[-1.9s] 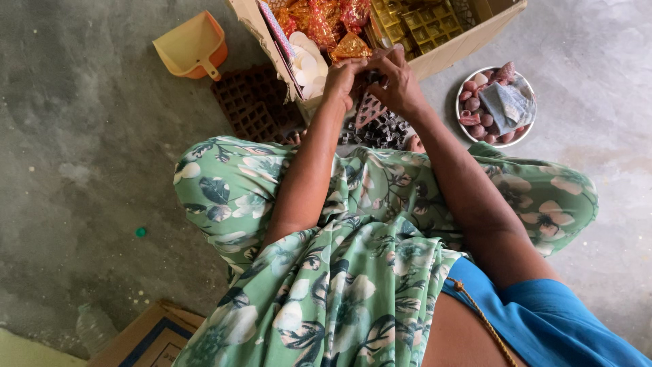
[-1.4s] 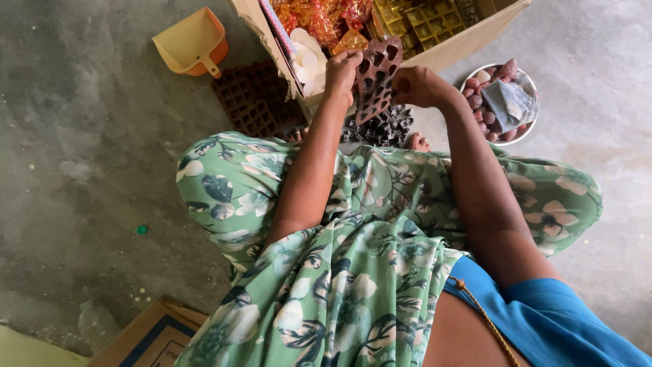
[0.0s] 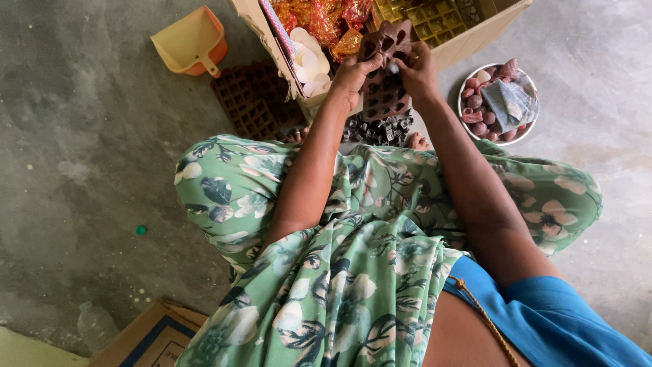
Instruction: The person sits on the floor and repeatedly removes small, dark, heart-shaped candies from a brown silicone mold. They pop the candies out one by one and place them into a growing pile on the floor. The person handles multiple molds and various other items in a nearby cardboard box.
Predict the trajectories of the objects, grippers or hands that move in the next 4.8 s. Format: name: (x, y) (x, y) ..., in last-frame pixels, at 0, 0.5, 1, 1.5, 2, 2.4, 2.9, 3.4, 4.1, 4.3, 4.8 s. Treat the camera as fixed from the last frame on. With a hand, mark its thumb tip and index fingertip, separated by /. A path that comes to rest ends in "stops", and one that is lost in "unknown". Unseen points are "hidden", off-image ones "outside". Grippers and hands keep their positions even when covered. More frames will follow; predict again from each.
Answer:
brown silicone heart mold: (386, 71) (375, 64) (383, 64) (381, 55) (370, 54) (367, 55) (368, 57) (371, 49) (361, 49) stops
dark heart-shaped candy: hidden (392, 71) (399, 61) (396, 60) (391, 56) (381, 55) (384, 57) (411, 44) hidden hidden hidden
left hand: (381, 57)/(380, 58) (369, 48)/(366, 50) (382, 58)/(377, 57) (381, 57)/(381, 52) (376, 54)/(372, 48) (366, 54)/(370, 47) (364, 62)/(365, 51) (371, 55)/(371, 48) (364, 48)/(359, 51) (363, 44)/(359, 51) (359, 41)/(358, 46)
right hand: (393, 56)/(403, 49) (396, 65)/(396, 60) (404, 51)/(406, 53) (404, 50)/(408, 53) (397, 58)/(394, 46) (392, 61)/(385, 43) (380, 68)/(383, 50) (409, 42)/(403, 47) (400, 99)/(396, 97) (404, 91)/(398, 90) (388, 64)/(381, 50)

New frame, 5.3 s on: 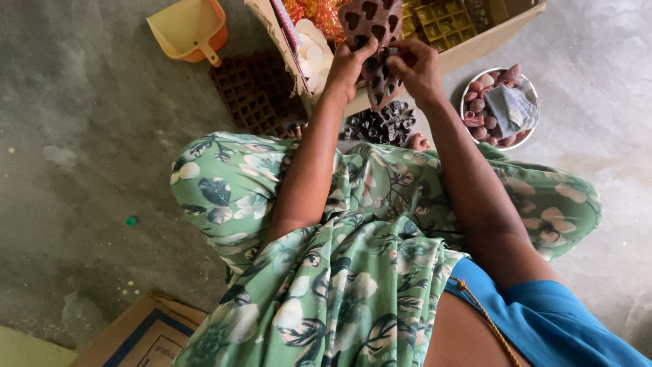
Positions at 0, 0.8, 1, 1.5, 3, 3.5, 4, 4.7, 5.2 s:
brown silicone heart mold: (375, 49) (391, 51) (393, 61) (385, 70) (378, 59) (375, 60) (372, 59) (370, 47) (390, 47)
dark heart-shaped candy: (362, 41) (382, 44) (388, 50) (393, 55) hidden hidden hidden hidden hidden
left hand: (377, 42)/(374, 45) (386, 58)/(382, 46) (390, 62)/(384, 49) (389, 66)/(384, 57) (374, 56)/(369, 53) (371, 52)/(368, 48) (363, 49)/(357, 45) (356, 32)/(359, 34) (378, 42)/(379, 44)
right hand: (389, 60)/(391, 50) (401, 66)/(398, 66) (402, 57)/(396, 47) (394, 66)/(394, 45) (380, 80)/(381, 64) (383, 71)/(376, 56) (391, 82)/(391, 74) (396, 67)/(391, 66) (411, 44)/(413, 47)

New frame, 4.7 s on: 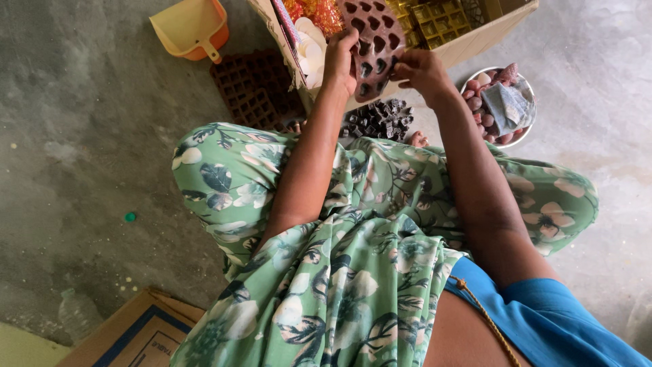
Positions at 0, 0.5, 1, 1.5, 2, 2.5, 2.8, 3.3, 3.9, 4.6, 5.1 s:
brown silicone heart mold: (372, 46) (392, 46) (388, 45) (379, 37) (380, 37) (378, 38) (376, 37) (382, 39) (376, 48) (375, 38) (381, 40)
dark heart-shaped candy: hidden (392, 47) (393, 49) (385, 51) (382, 55) (380, 58) hidden hidden hidden hidden hidden
dark heart-shaped candy: hidden hidden hidden hidden hidden hidden hidden hidden (395, 54) (394, 36) (389, 49)
left hand: (358, 30)/(361, 32) (380, 40)/(380, 43) (378, 48)/(378, 42) (372, 46)/(375, 49) (374, 50)/(374, 53) (373, 52)/(375, 52) (374, 53)/(378, 51) (375, 52)/(378, 52) (364, 44)/(366, 46) (365, 41)/(357, 33) (370, 48)/(371, 31)
right hand: (397, 66)/(392, 65) (413, 43)/(414, 47) (418, 41)/(421, 31) (385, 62)/(389, 50) (390, 60)/(391, 52) (395, 63)/(384, 50) (394, 68)/(389, 55) (389, 67)/(391, 60) (397, 97)/(394, 92) (404, 56)/(408, 56) (391, 61)/(395, 43)

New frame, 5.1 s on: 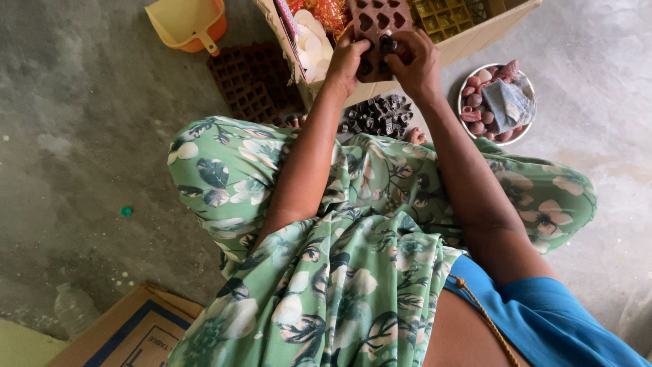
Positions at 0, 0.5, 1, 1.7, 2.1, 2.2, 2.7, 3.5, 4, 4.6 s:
brown silicone heart mold: (379, 35) (372, 37) (372, 36) (379, 45) (383, 41) (382, 39) (378, 41) (356, 30) (367, 29) (374, 31)
dark heart-shaped candy: hidden hidden hidden hidden hidden hidden hidden (379, 50) (389, 46) (397, 50)
left hand: (368, 43)/(369, 25) (368, 44)/(367, 33) (364, 41)/(360, 31) (377, 36)/(375, 32) (392, 50)/(385, 42) (391, 49)/(386, 41) (385, 46)/(383, 37) (367, 31)/(359, 35) (376, 37)/(367, 36) (387, 47)/(378, 39)
right hand: (389, 56)/(394, 39) (386, 62)/(392, 35) (388, 71)/(395, 60) (401, 47)/(402, 47) (400, 47)/(404, 45) (402, 46)/(405, 45) (400, 47)/(405, 40) (400, 53)/(400, 43) (402, 65)/(397, 68) (401, 51)/(404, 53)

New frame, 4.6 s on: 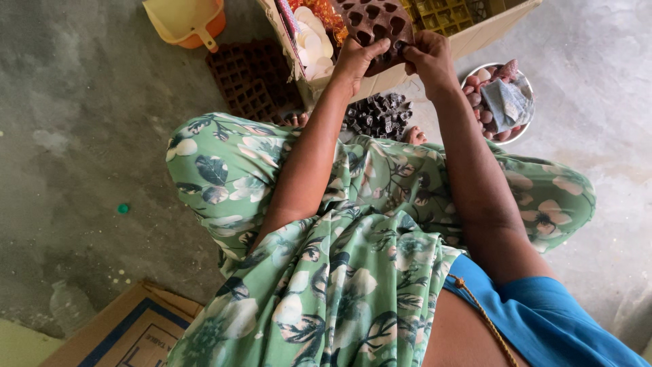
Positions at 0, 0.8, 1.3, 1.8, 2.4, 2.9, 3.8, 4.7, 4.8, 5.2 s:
brown silicone heart mold: (377, 29) (384, 27) (383, 28) (380, 27) (368, 22) (385, 24) (390, 25) (375, 25) stops
left hand: (390, 45)/(381, 37) (390, 42)/(385, 31) (388, 45)/(385, 38) (389, 46)/(379, 35) (381, 38)/(373, 45) (392, 43)/(385, 34) (391, 45)/(389, 42) (371, 34)/(362, 43) (369, 33)/(361, 38) (373, 33)/(370, 31)
right hand: (404, 49)/(407, 51) (408, 46)/(401, 51) (399, 54)/(393, 52) (398, 60)/(391, 55) (402, 77)/(400, 60) (397, 51)/(396, 52) (396, 55)/(392, 48) (397, 89)/(404, 82) (398, 87)/(405, 82) (386, 66)/(386, 73)

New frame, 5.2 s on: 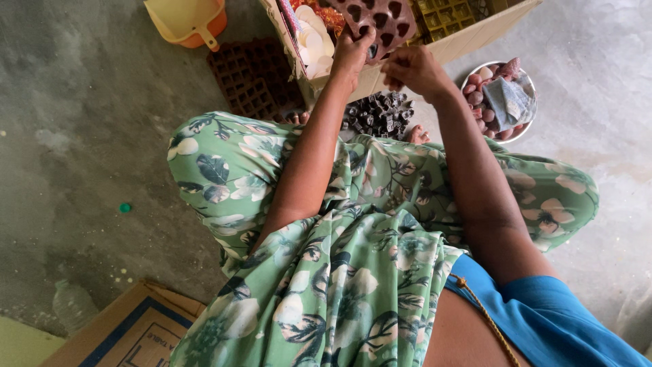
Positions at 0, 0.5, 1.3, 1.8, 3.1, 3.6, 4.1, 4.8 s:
brown silicone heart mold: (379, 21) (383, 21) (380, 22) (389, 29) (281, 43) (245, 41) (245, 59) (240, 53)
left hand: (375, 32)/(371, 30) (384, 38)/(379, 38) (376, 29)/(366, 42) (382, 42)/(380, 21) (265, 32)/(256, 19) (233, 47)/(219, 26) (231, 48)/(215, 36) (223, 46)/(210, 35)
right hand: (388, 65)/(387, 72) (381, 64)/(383, 66) (386, 85)/(382, 83) (422, 43)/(411, 42) (335, 37)/(329, 17) (337, 27)/(333, 18) stops

